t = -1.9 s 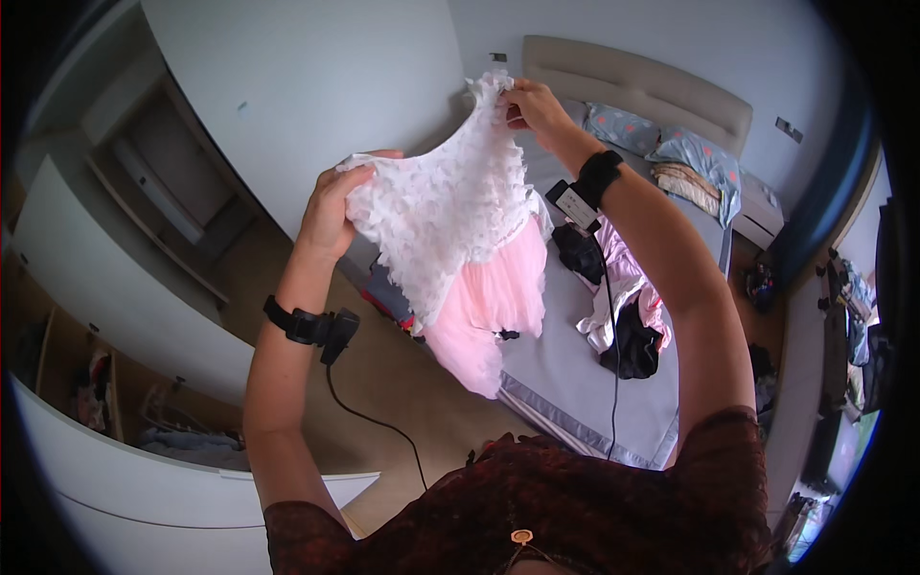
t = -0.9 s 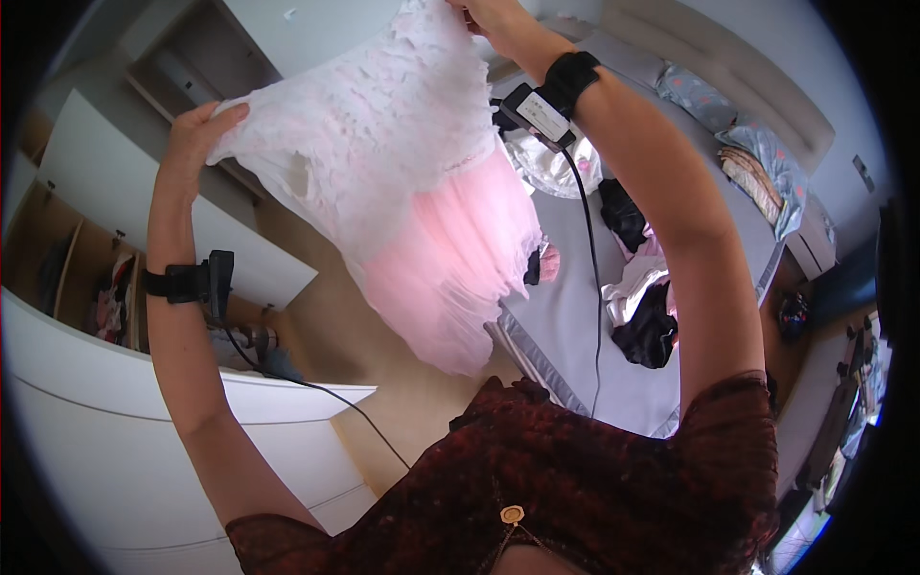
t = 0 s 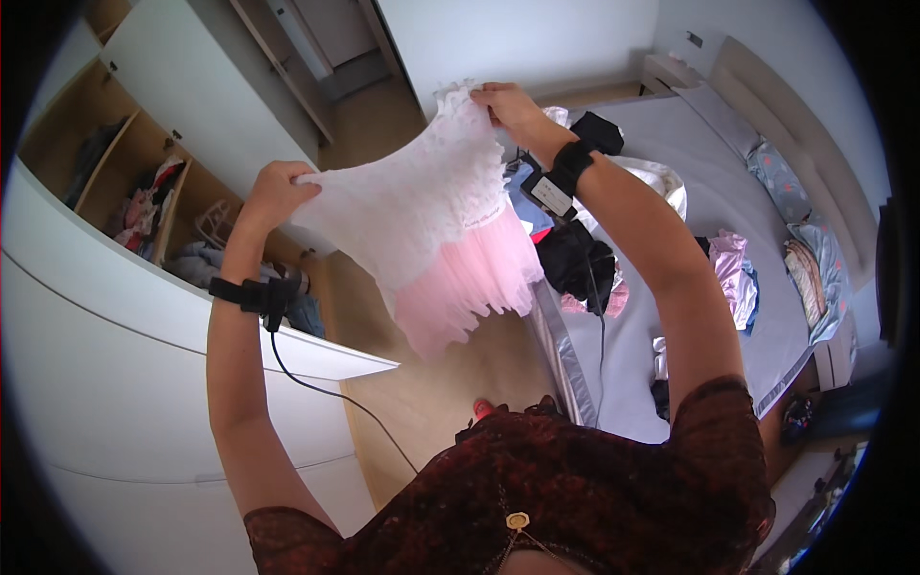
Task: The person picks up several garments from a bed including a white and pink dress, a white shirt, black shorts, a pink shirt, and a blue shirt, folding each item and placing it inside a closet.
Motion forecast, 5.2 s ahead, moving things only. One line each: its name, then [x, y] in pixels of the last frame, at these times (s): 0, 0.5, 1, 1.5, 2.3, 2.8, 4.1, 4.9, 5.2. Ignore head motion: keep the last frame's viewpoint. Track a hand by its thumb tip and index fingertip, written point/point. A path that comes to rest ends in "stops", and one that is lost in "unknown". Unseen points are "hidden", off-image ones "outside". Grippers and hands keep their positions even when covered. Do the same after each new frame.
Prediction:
white and pink tulle dress: [431, 230] [396, 216] [395, 192] [375, 190] [389, 141] [450, 168] [441, 127] [387, 120] [411, 109]
left hand: [317, 191]/[312, 185] [296, 177]/[293, 175] [332, 146]/[339, 153] [337, 124]/[341, 130] [415, 219]/[433, 222] [469, 235]/[485, 238] [428, 216]/[445, 219] [371, 124]/[390, 123] [384, 127]/[404, 127]
right hand: [470, 94]/[466, 97] [437, 98]/[439, 102] [394, 110]/[392, 119] [344, 144]/[341, 140] [376, 43]/[367, 50] [444, 60]/[440, 63] [422, 33]/[425, 39] [406, 155]/[387, 146] [395, 130]/[387, 111]

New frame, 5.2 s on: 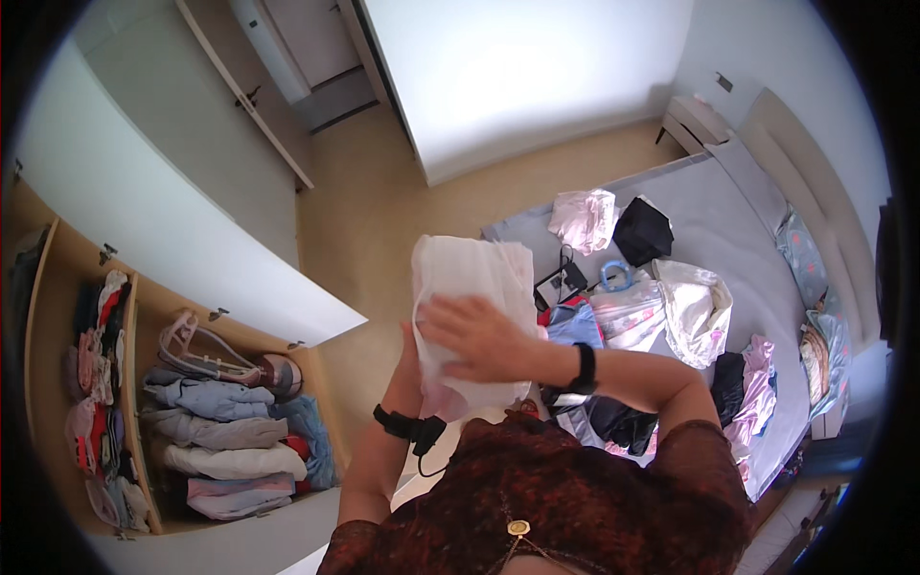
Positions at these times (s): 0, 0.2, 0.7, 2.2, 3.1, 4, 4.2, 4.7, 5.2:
white and pink tulle dress: [471, 295] [470, 312] [458, 297] [460, 340] [470, 321] [623, 215] stops
left hand: [424, 320]/[451, 307] [428, 316]/[454, 307] [425, 303]/[440, 289] [443, 333]/[457, 326] [484, 314]/[476, 302] [465, 360]/[463, 360] [478, 357]/[476, 358] [520, 391]/[519, 394] [551, 413]/[548, 414]
right hand: [453, 352]/[438, 317] [467, 378]/[450, 353] [511, 332]/[484, 326] [520, 279]/[498, 276] [520, 330]/[506, 320] [607, 283]/[605, 282] [578, 357]/[579, 360] [607, 470]/[604, 469] [644, 494]/[642, 492]

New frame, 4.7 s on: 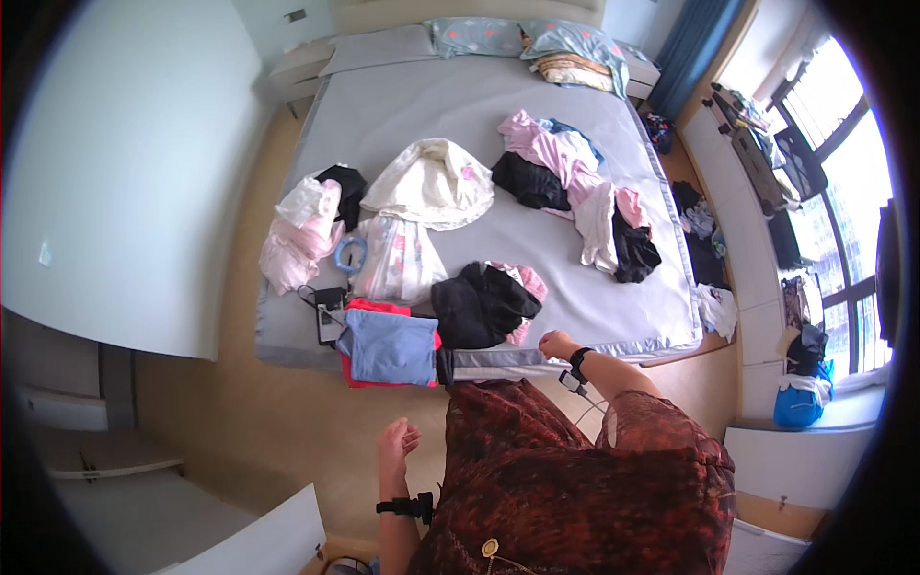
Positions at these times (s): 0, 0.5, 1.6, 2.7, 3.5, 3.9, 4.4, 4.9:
white printed T-shirt: [597, 226] [597, 226] [597, 233] [567, 210] [587, 237] [629, 281] [625, 247] [480, 222]
left hand: [401, 422]/[406, 420] [437, 400]/[439, 401] [541, 312]/[533, 311] [528, 178]/[533, 161] [505, 200]/[500, 191] [616, 253]/[605, 235] [626, 177]/[617, 176] [439, 116]/[439, 104]
right hand: [539, 348]/[539, 349] [589, 312]/[586, 312] [597, 258]/[589, 256] [604, 309]/[591, 306] [629, 205]/[605, 199] [625, 223]/[612, 227] [583, 295]/[572, 291] [531, 235]/[523, 237]

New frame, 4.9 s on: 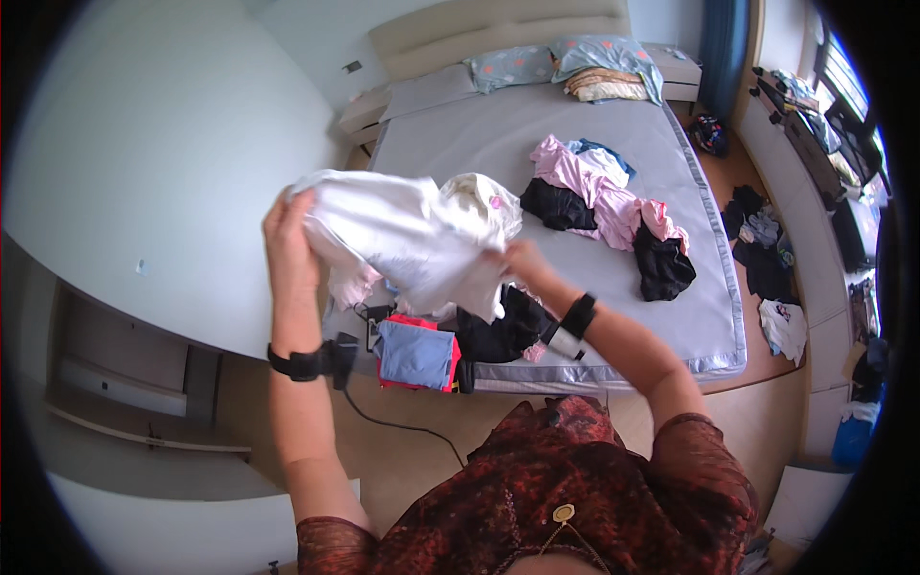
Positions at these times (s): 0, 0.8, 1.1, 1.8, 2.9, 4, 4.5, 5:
white printed T-shirt: [402, 244] [405, 223] [429, 282] [456, 330] [544, 391] [458, 314] [381, 325] [334, 373]
left hand: [308, 193]/[317, 183] [257, 250]/[267, 246] [299, 295]/[309, 293] [342, 299]/[357, 293] [482, 434]/[465, 419] [428, 327]/[436, 324] [335, 337]/[352, 325] [305, 396]/[317, 378]
right hand: [487, 253]/[487, 256] [486, 101]/[488, 98] [538, 223]/[535, 220] [535, 265]/[525, 273] [640, 394]/[615, 370] [472, 362]/[452, 348] [422, 306]/[420, 315] [389, 334]/[381, 325]

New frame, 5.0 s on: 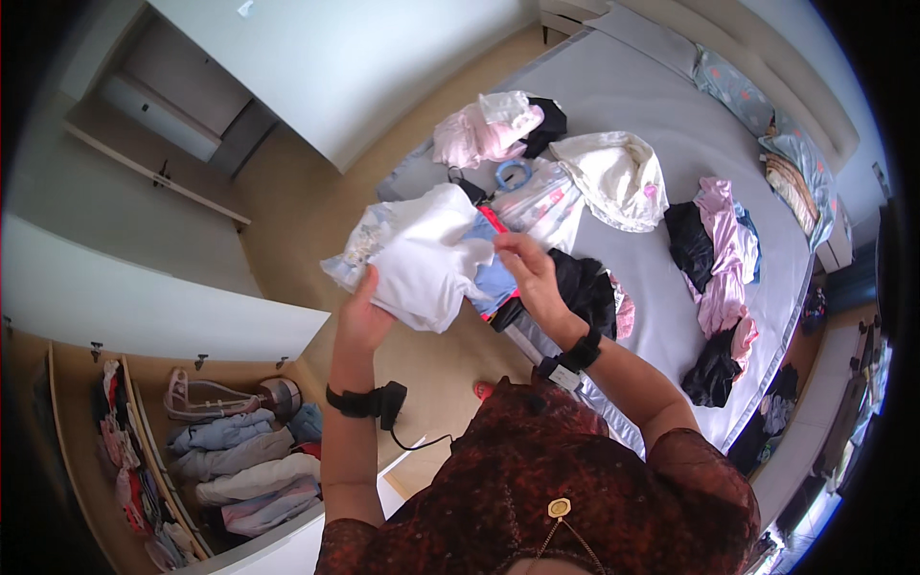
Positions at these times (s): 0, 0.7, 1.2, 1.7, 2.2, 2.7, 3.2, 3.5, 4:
white printed T-shirt: [417, 259] [312, 296] [285, 307] [167, 336] [174, 406] [108, 484] [121, 496] [116, 502] [130, 514]
left hand: [367, 265]/[391, 247] [270, 315]/[286, 295] [254, 309]/[259, 295] [172, 331]/[177, 320] [162, 379]/[174, 381] [109, 510]/[111, 508] [129, 520]/[130, 518] [104, 475]/[105, 474] [132, 483]/[135, 495]
right hand: [503, 256]/[500, 238] [368, 286]/[358, 279] [350, 296]/[348, 296] [311, 296]/[316, 302] [264, 334]/[268, 341] [264, 339]/[268, 344] [273, 330]/[275, 334] [283, 326]/[287, 331] [324, 319]/[327, 325]

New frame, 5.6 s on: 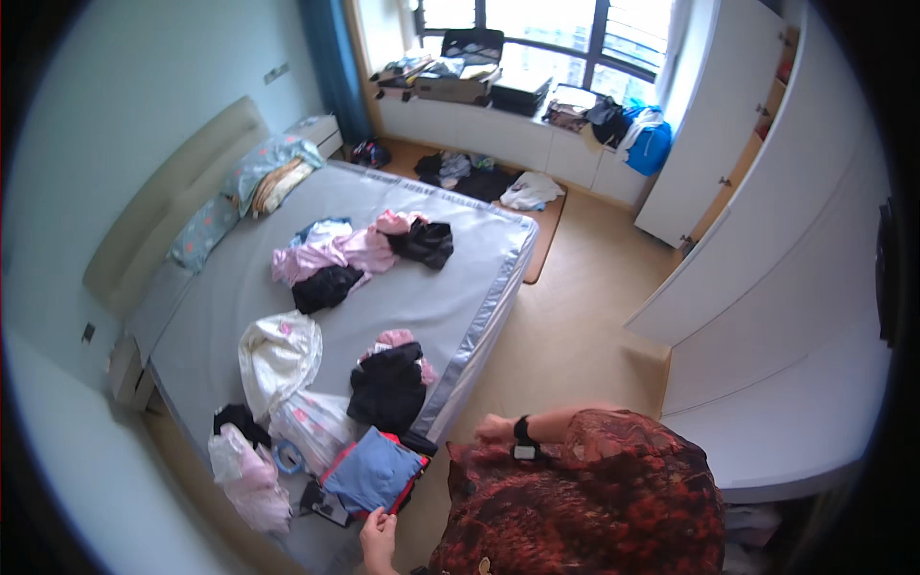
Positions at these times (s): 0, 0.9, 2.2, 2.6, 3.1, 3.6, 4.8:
pink shirt with red trim: [398, 223] [398, 223] [403, 215] [398, 233] [389, 244] [369, 229] [315, 231]
left hand: [391, 517]/[381, 510] [444, 384]/[433, 379] [463, 339]/[452, 345] [419, 308]/[416, 312] [404, 300]/[404, 301] [339, 253]/[338, 248] [259, 310]/[252, 311]
right hand: [480, 442]/[478, 442] [515, 359]/[514, 359] [409, 229]/[410, 229] [408, 265]/[403, 265] [403, 234]/[393, 232] [379, 231]/[368, 228] [316, 161]/[313, 162]

